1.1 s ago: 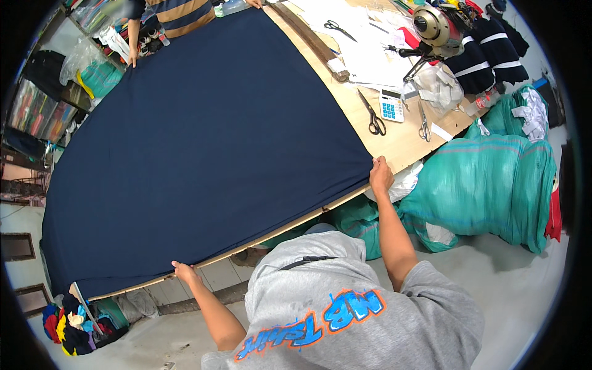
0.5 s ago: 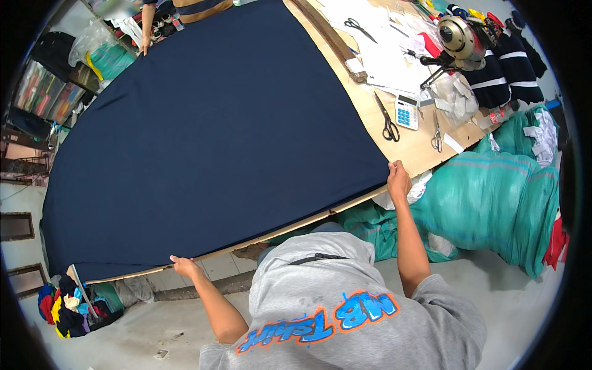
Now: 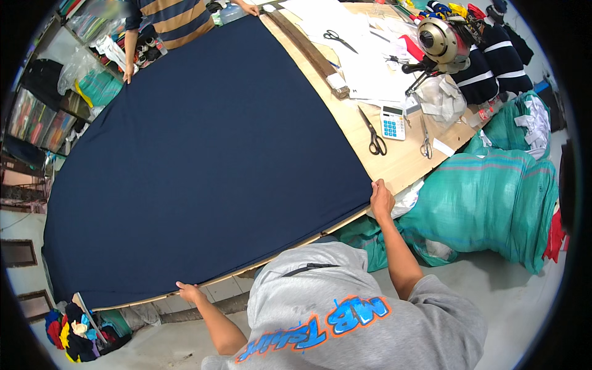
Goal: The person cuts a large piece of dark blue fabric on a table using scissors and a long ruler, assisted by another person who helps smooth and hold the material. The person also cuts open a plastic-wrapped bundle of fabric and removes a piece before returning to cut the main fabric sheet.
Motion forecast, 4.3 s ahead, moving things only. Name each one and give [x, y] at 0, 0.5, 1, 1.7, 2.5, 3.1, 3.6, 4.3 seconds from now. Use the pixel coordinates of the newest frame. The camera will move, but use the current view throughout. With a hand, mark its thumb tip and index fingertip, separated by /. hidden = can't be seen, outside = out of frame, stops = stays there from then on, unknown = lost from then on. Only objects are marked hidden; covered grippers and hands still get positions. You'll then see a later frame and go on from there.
dark blue fabric sheet: [190, 166] [196, 160] [198, 167] [181, 161] [180, 161] [180, 175] [160, 177] [160, 177]
long brown bar with white taped ends: [306, 51] [306, 51] [306, 51] [306, 51] [306, 51] [290, 51] [277, 52] [270, 60]
left hand: [174, 280]/[187, 283] [180, 274]/[174, 277] [367, 215]/[362, 201] [369, 208]/[365, 204] [256, 205]/[244, 196] [254, 222]/[237, 214] [259, 216]/[242, 210] [237, 230]/[227, 219]
right hand: [374, 183]/[377, 185] [370, 188]/[374, 191] [372, 189]/[373, 191] [311, 110]/[316, 112] [304, 142]/[302, 125] [326, 103]/[329, 87] [318, 100]/[320, 79] [279, 213]/[277, 196]

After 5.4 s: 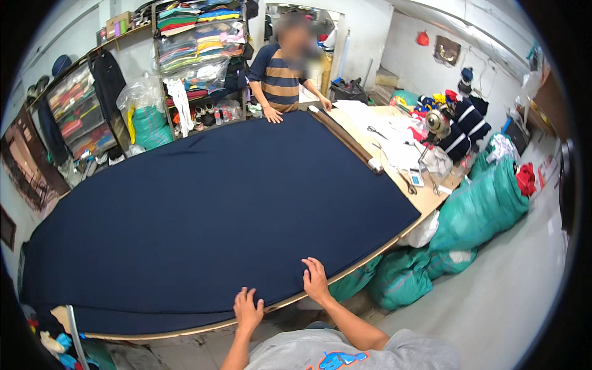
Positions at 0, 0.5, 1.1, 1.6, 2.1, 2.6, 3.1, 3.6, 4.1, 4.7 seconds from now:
dark blue fabric sheet: [204, 222] [203, 229] [195, 223] [181, 234] [159, 243] [156, 244] [151, 238] [128, 248] [123, 243] [154, 249]
left hand: [259, 302]/[249, 290] [182, 306]/[191, 312] [173, 315]/[169, 310] [151, 306]/[146, 310] [117, 301]/[120, 306] [104, 295]/[109, 299] [92, 294]/[98, 289] [72, 299]/[78, 297] [66, 306]/[72, 309] [67, 321]/[72, 326]
right hand: [306, 272]/[305, 260] [255, 306]/[255, 292] [255, 308]/[253, 293] [261, 306]/[257, 292] [272, 300]/[275, 291] [246, 296]/[249, 291] [208, 302]/[208, 298] [205, 307]/[203, 304] [166, 312]/[164, 308] [154, 321]/[150, 317]

